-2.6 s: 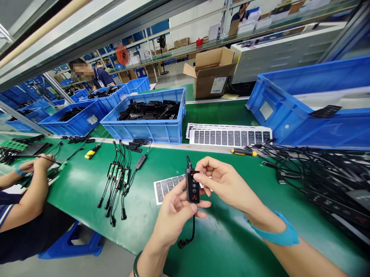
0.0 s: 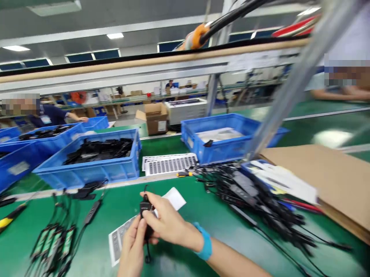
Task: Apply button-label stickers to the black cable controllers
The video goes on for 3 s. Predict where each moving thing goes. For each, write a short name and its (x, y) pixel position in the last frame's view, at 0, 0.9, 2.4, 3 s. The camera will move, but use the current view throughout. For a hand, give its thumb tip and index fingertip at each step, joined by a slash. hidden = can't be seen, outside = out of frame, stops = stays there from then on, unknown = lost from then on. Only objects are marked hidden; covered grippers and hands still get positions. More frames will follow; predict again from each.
black cable controller: (93, 212) (93, 212) (143, 222) (143, 223)
black button-label sticker: hidden (154, 217) (143, 223) (142, 223)
left hand: (149, 217)/(153, 210) (127, 266)/(130, 250) (152, 238)/(146, 210) (150, 236)/(144, 209)

